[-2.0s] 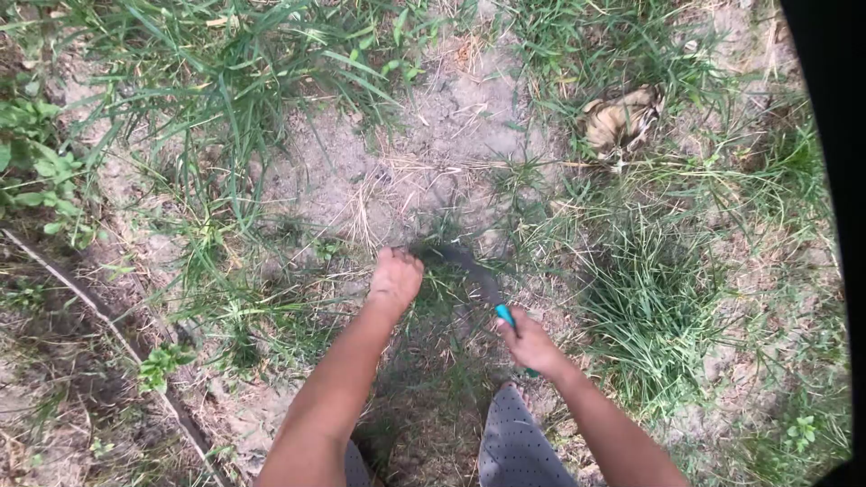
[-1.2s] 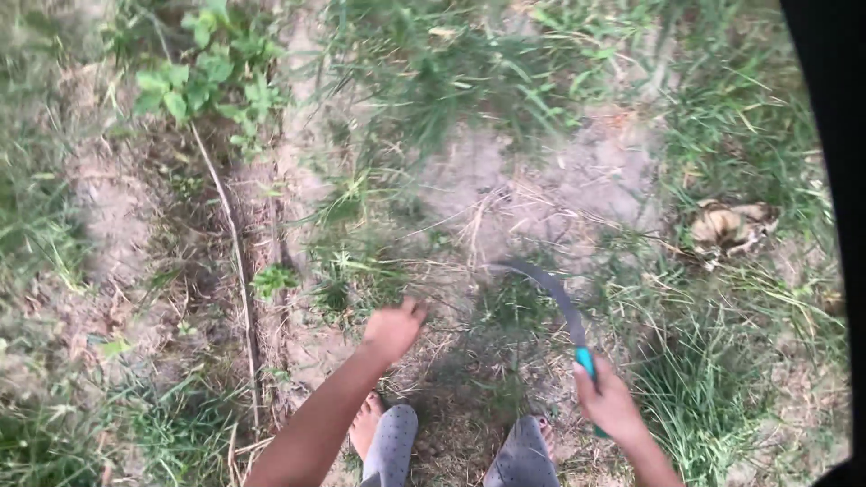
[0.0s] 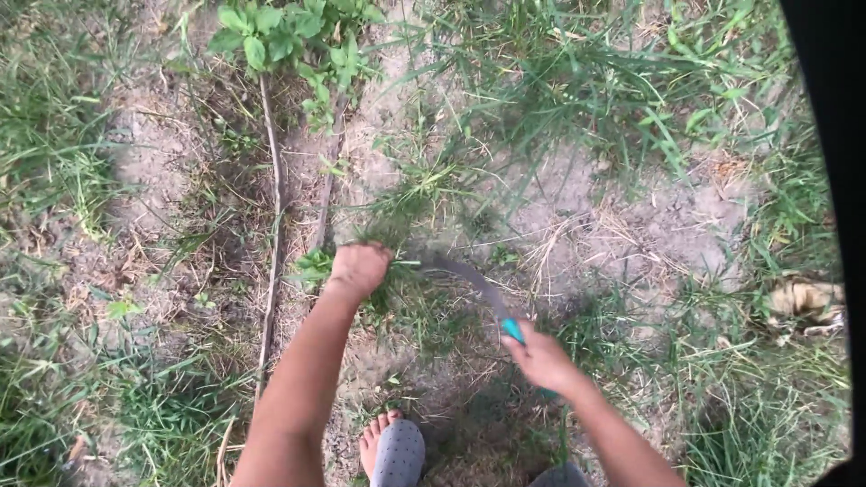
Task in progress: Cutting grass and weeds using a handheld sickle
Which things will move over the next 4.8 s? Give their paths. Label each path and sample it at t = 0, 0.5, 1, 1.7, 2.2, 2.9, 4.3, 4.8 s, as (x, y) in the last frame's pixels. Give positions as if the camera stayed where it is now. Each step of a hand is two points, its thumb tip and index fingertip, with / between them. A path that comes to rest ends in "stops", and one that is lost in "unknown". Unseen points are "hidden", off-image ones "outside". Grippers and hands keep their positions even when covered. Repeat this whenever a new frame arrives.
curved sickle with teal handle: (495, 300) (484, 310) (594, 282) (550, 257) (481, 252) (621, 276) outside outside
bunch of cut green grass: (382, 264) (373, 262) (409, 278) (403, 199) (395, 207) (458, 214) (383, 426) (488, 2)
left hand: (377, 260)/(382, 257) (357, 252)/(362, 249) (405, 271)/(413, 268) (392, 206)/(391, 205) (380, 188)/(381, 186) (463, 211)/(468, 204) (378, 435)/(355, 398) outside
right hand: (505, 340)/(509, 326) (501, 344)/(509, 343) (595, 331)/(599, 336) (545, 303)/(552, 306) (488, 292)/(498, 284) (612, 323)/(616, 327) outside outside

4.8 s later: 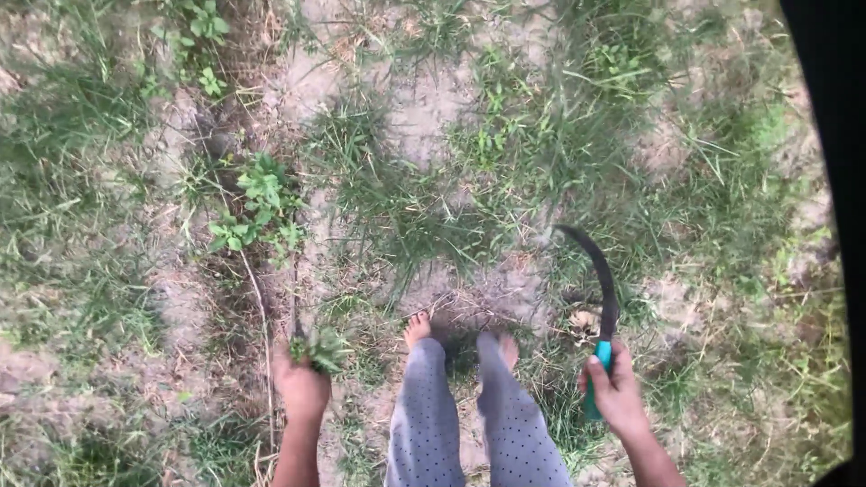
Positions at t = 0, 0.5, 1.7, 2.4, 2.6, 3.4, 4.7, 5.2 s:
curved sickle with teal handle: (609, 304) (513, 198) (468, 182) (446, 203) (452, 208) (570, 157) (465, 229) (537, 182)
bunch of cut green grass: (317, 354) (448, 273) (388, 196) (392, 226) (385, 223) (348, 202) (394, 240) (352, 229)
left hand: (313, 363)/(291, 344) (443, 279)/(448, 262) (401, 194)/(400, 177) (401, 214)/(400, 216) (401, 214)/(400, 214) (338, 210)/(336, 205) (410, 242)/(409, 244) (336, 240)/(334, 236)
right hand: (592, 358)/(597, 345) (521, 226)/(524, 222) (481, 204)/(478, 200) (453, 213)/(456, 214) (461, 225)/(466, 228) (572, 188)/(568, 193) (475, 239)/(476, 239) (548, 209)/(551, 209)

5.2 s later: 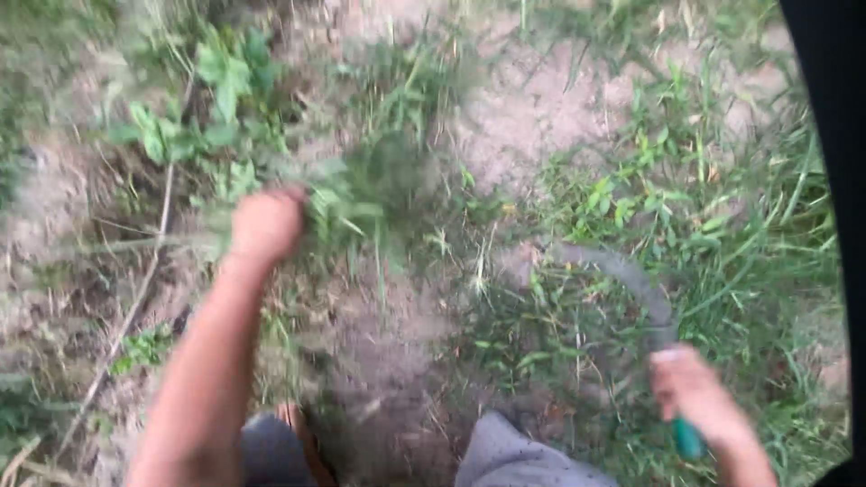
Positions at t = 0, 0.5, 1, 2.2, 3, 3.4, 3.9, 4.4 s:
curved sickle with teal handle: (658, 314) (632, 299) (593, 301) (569, 274) (479, 279) (549, 271) (475, 238) (539, 280)
bunch of cut green grass: (325, 210) (408, 250) (367, 243) (203, 180) (348, 244) (352, 246) (353, 232) (331, 216)
left hand: (286, 211)/(289, 203) (386, 249)/(393, 237) (385, 234)/(383, 232) (186, 190)/(180, 191) (358, 229)/(356, 225) (370, 242)/(378, 231) (364, 228)/(370, 223) (340, 205)/(347, 202)
right hand: (655, 369)/(657, 372) (626, 343)/(617, 343) (592, 350)/(587, 354) (569, 311)/(573, 324) (481, 304)/(485, 301) (547, 307)/(552, 315) (475, 266)/(489, 264) (537, 314)/(546, 324)

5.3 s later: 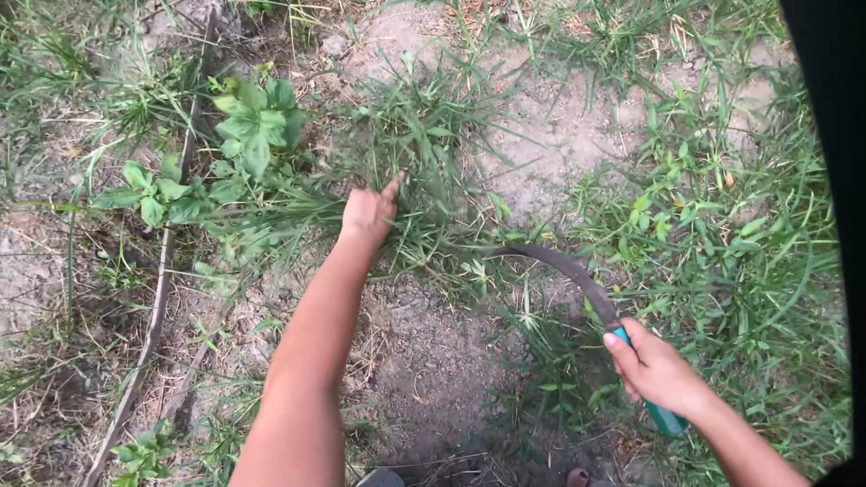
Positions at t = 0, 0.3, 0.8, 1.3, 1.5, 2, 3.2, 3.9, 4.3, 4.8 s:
curved sickle with teal handle: (595, 295) (589, 308) (592, 314) (501, 230) (471, 255) (662, 284) (383, 330) (486, 256) (469, 287) (459, 300)
bunch of cut green grass: (352, 221) (351, 214) (344, 240) (337, 273) (337, 279) (184, 217) (268, 369) (306, 389) (279, 401) (277, 401)
left hand: (384, 205)/(396, 174) (385, 204)/(389, 191) (373, 219)/(372, 198) (350, 277)/(356, 266) (351, 283)/(357, 272) (192, 264)/(183, 243) (289, 361)/(286, 353) (288, 403)/(292, 389) (270, 410)/(262, 376) (285, 406)/(280, 386)
right hand: (603, 340)/(611, 347) (596, 349)/(605, 355) (607, 363)/(613, 362) (508, 272)/(516, 272) (479, 285)/(494, 290) (661, 331)/(663, 339) (394, 356)/(403, 333) (503, 299)/(503, 303) (489, 327)/(495, 333) (480, 340)/(487, 343)

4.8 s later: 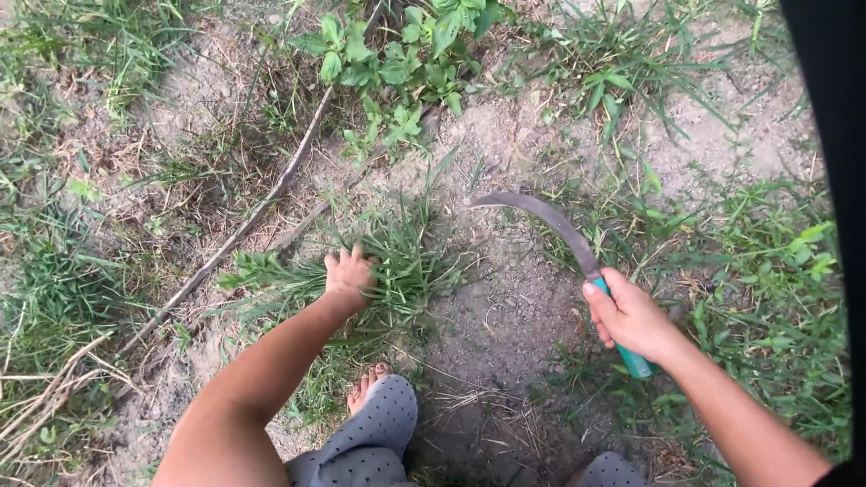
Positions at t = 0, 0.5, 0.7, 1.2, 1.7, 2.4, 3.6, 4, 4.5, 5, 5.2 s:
curved sickle with teal handle: (579, 248) (570, 253) (547, 256) (475, 286) (547, 268) (484, 270) outside (759, 470) outside outside outside
bunch of cut green grass: (365, 275) (361, 279) (368, 291) (348, 285) (340, 283) (350, 277) (514, 336) (609, 330) (624, 318) (614, 301) (607, 293)
left hand: (371, 282)/(370, 264) (372, 290)/(362, 281) (375, 291)/(372, 282) (364, 288)/(370, 276) (345, 280)/(360, 248) (351, 272)/(356, 272) (516, 315)/(527, 323) (629, 353)/(630, 344) (636, 318)/(637, 320) (615, 324)/(629, 334) (615, 314)/(627, 308)
right hand: (586, 291)/(588, 297) (578, 295)/(583, 302) (556, 292)/(565, 300) (487, 309)/(501, 307) (563, 301)/(580, 308) (490, 296)/(509, 297) outside outside outside outside outside

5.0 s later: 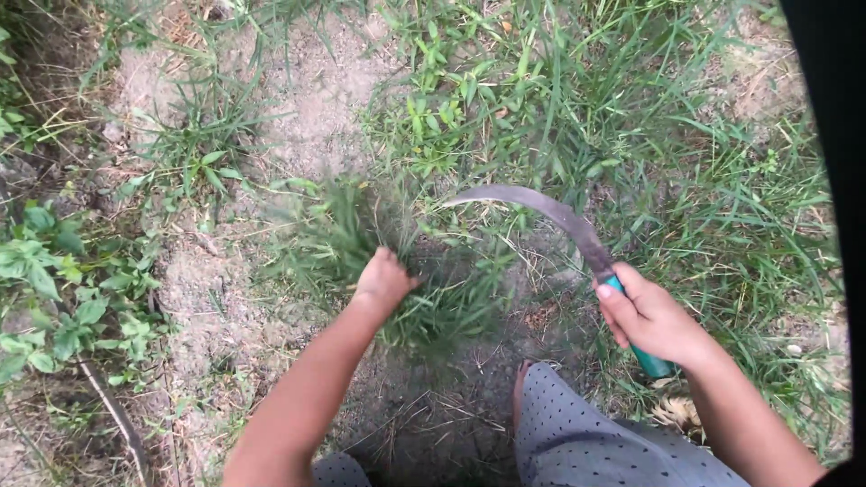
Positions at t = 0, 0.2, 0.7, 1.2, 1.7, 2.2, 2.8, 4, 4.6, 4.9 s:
curved sickle with teal handle: (587, 241) (599, 247) (578, 256) (573, 267) (456, 265) (497, 295) outside outside (857, 436) (829, 450)
bunch of cut green grass: (386, 271) (389, 264) (374, 259) (353, 262) (359, 281) (276, 261) (213, 168) (499, 150) hidden hidden
left hand: (397, 287)/(422, 276) (403, 273)/(413, 256) (398, 267)/(422, 255) (370, 269)/(372, 249) (379, 286)/(377, 275) (246, 249)/(252, 241) (221, 220)/(203, 213) (639, 274)/(636, 263) (604, 327)/(656, 299) (598, 330)/(635, 280)
right hand: (599, 292)/(600, 297) (611, 299)/(610, 307) (591, 302)/(597, 313) (583, 307)/(593, 320) (465, 283)/(480, 288) (511, 311)/(524, 314) (846, 304)/(818, 304) outside/(865, 241) (820, 466)/(801, 466) (798, 476)/(781, 475)

